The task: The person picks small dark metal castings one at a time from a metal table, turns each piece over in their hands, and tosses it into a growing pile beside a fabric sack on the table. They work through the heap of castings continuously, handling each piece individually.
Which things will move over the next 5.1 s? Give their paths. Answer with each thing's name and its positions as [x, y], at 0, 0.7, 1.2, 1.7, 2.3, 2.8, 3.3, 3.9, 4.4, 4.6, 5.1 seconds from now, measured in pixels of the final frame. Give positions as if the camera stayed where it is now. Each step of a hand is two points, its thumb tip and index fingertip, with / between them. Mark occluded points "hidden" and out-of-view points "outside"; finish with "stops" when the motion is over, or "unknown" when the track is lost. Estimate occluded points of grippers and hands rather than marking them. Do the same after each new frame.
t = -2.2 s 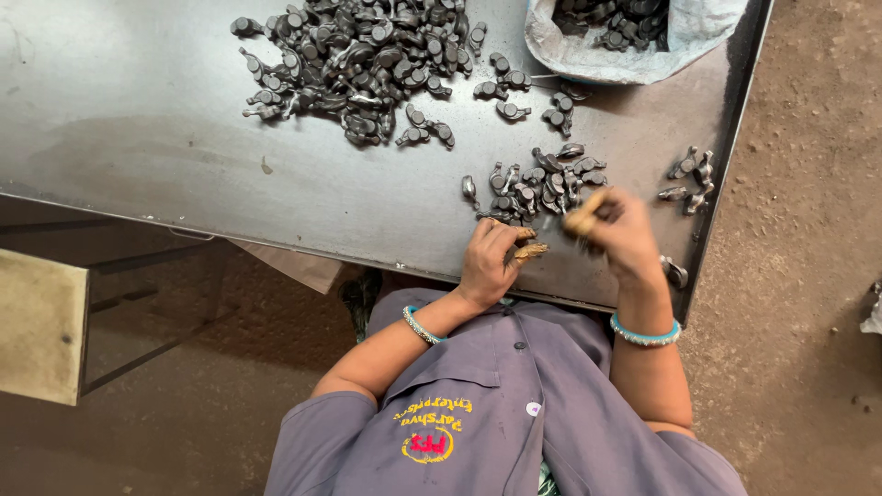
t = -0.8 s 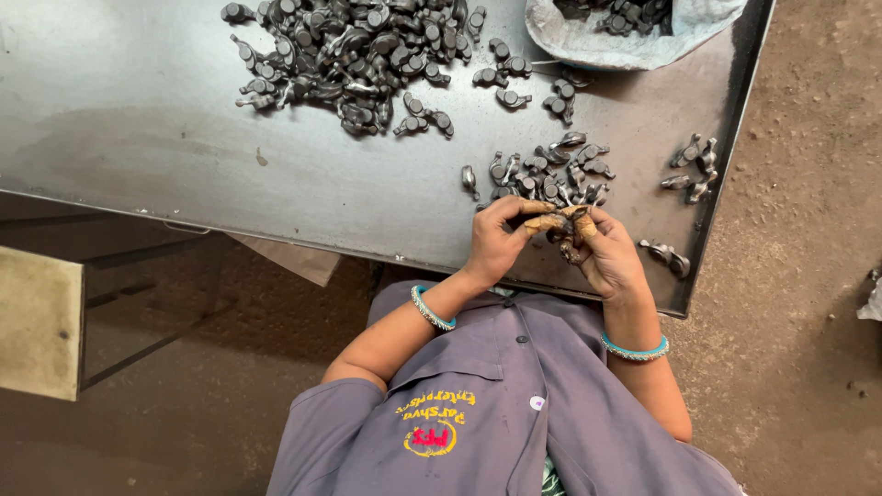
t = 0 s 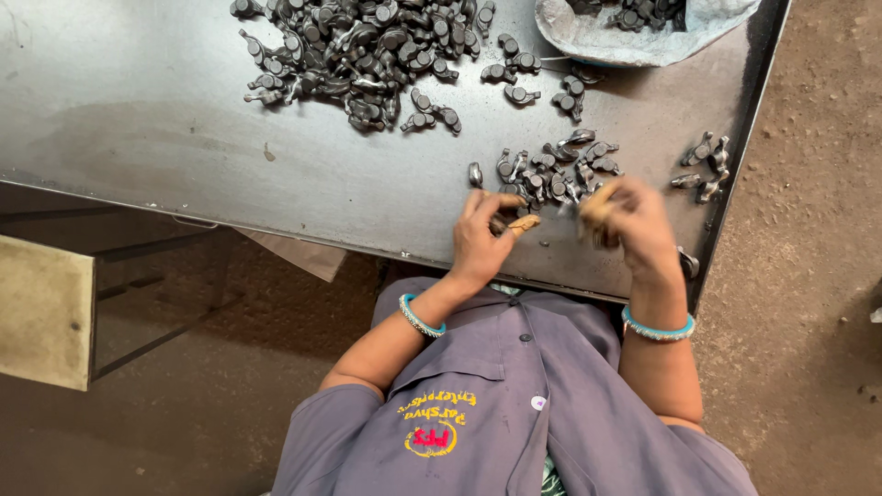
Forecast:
small dark metal casting: hidden [556, 227] [566, 216] [572, 227] [566, 244] hidden hidden hidden hidden hidden hidden
small dark metal casting: hidden hidden hidden hidden [566, 211] [564, 208] [574, 224] [570, 225] [570, 230] [568, 240] hidden
left hand: [523, 223]/[518, 200] [511, 200]/[514, 150] [542, 226]/[528, 187] [547, 235]/[545, 218] [558, 240]/[542, 230] [553, 196]/[547, 170] [551, 231]/[553, 216] [552, 235]/[548, 218] [549, 221]/[547, 215] [556, 232]/[549, 227] [565, 160]/[567, 127]
right hand: [594, 205]/[598, 196] [564, 244]/[564, 219] [566, 228]/[584, 204] [582, 234]/[594, 204] [572, 244]/[580, 229] [564, 218]/[567, 208] [588, 225]/[594, 209] [590, 234]/[600, 217] [587, 231]/[587, 218] [573, 236]/[570, 225] [562, 226]/[581, 199]

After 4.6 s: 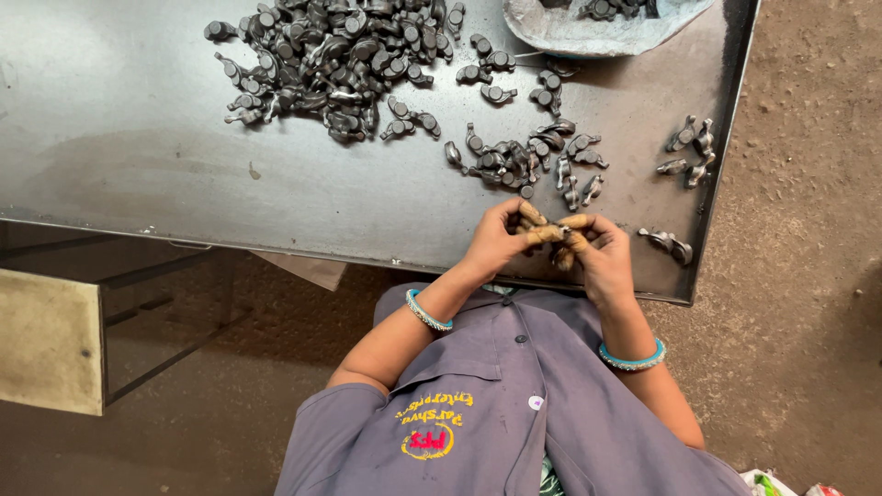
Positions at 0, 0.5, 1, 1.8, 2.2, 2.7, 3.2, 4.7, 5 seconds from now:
small dark metal casting: [572, 194] [566, 204] [549, 220] hidden hidden hidden hidden hidden hidden
small dark metal casting: hidden hidden hidden hidden hidden hidden hidden [554, 137] [579, 154]
left hand: [549, 227]/[542, 222] [550, 155]/[550, 122] [540, 211]/[541, 204] [555, 163]/[548, 119] [537, 191]/[535, 162] [519, 241]/[520, 222] stops
right hand: [567, 229]/[564, 219] [555, 221]/[572, 192] [563, 228]/[565, 208] [587, 213]/[598, 199] [584, 203]/[601, 188] [597, 206]/[599, 187] [582, 163]/[606, 140] [574, 140]/[550, 118] [575, 161]/[575, 144]

